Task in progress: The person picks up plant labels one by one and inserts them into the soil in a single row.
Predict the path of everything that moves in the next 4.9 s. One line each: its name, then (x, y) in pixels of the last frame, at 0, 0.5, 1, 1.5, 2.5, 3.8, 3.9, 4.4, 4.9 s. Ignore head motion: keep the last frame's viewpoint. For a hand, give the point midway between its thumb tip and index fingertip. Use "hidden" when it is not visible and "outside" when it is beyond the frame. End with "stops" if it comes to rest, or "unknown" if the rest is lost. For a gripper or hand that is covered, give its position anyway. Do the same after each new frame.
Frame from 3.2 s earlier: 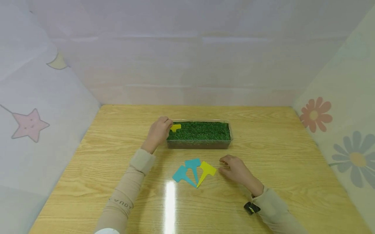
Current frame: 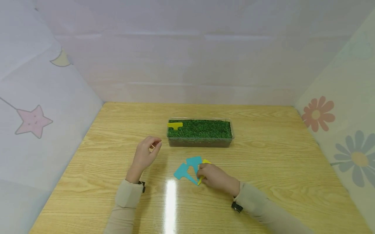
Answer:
yellow plant label: (204, 169) (205, 168) (210, 165) (201, 178) (207, 160) (201, 151) stops
left hand: (165, 143) (173, 147) (176, 149) (178, 150) (185, 150) (204, 155) (204, 154) (201, 153) (198, 151)
right hand: (203, 181) (203, 181) (203, 180) (206, 179) (207, 156) (202, 147) (202, 147) (206, 145) (209, 144)

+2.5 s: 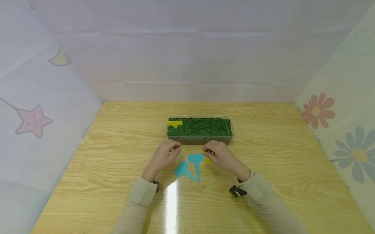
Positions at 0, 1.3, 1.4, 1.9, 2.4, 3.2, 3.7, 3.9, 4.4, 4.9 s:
yellow plant label: (207, 158) (201, 149) (201, 149) (202, 149) (201, 148) (199, 149) (199, 149) (198, 148) (198, 144) (196, 140)
left hand: (185, 148) (204, 153) (204, 152) (201, 151) (198, 150) (196, 150) (196, 150) (197, 147) (193, 146) (199, 143)
right hand: (207, 154) (202, 146) (202, 145) (206, 143) (209, 142) (205, 146) (209, 146) (210, 144) (211, 141) (211, 137)

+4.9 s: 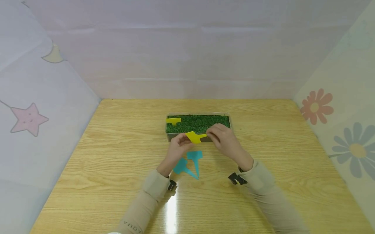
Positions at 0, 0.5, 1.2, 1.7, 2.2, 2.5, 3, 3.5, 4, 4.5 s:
yellow plant label: (195, 137) (195, 136) (190, 134) (188, 132) (189, 125) (189, 121) (188, 116) stops
left hand: (198, 141) (199, 141) (193, 139) (189, 137) (187, 128) (187, 122) (186, 117) stops
right hand: (210, 135) (211, 134) (220, 137) (225, 149) (224, 157) (224, 157) (224, 157) (227, 155) (234, 142) (236, 132)

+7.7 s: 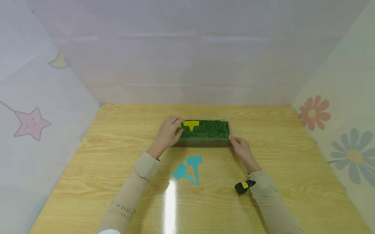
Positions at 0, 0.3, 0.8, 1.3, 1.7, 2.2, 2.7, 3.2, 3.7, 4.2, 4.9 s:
blue plant label: (182, 172) (182, 172) (182, 172) (182, 172) (182, 172) (182, 172) (182, 171) (183, 169) (186, 156) (189, 148) (193, 145)
left hand: (188, 125) (183, 129) (180, 143) (178, 146) (179, 145) (177, 144) (176, 145) (178, 145) (181, 144) (187, 143) (191, 143)
right hand: (235, 136) (234, 138) (226, 152) (205, 172) (199, 181) (201, 182) (203, 180) (201, 179) (202, 169) (203, 163) (204, 161)

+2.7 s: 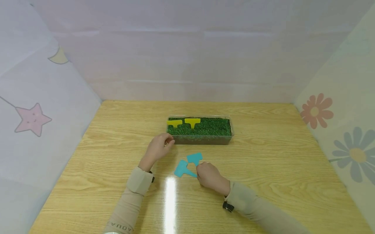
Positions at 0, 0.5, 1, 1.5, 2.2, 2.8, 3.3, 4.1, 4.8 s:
blue plant label: (183, 169) (184, 167) (187, 153) (191, 146) (194, 143) (197, 144) (199, 145) stops
left hand: (177, 142) (179, 143) (182, 142) (188, 141) (192, 141) (197, 141) (199, 143) (194, 139) (171, 128)
right hand: (204, 177) (202, 176) (204, 167) (204, 161) (205, 158) (210, 147) (205, 144) stops

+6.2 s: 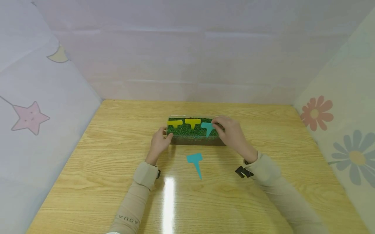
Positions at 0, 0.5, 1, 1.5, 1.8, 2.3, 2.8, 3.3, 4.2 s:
right hand: (216, 126) (218, 119) (216, 119) (216, 120) (216, 121) (215, 121) (214, 121) (216, 121) (212, 141)

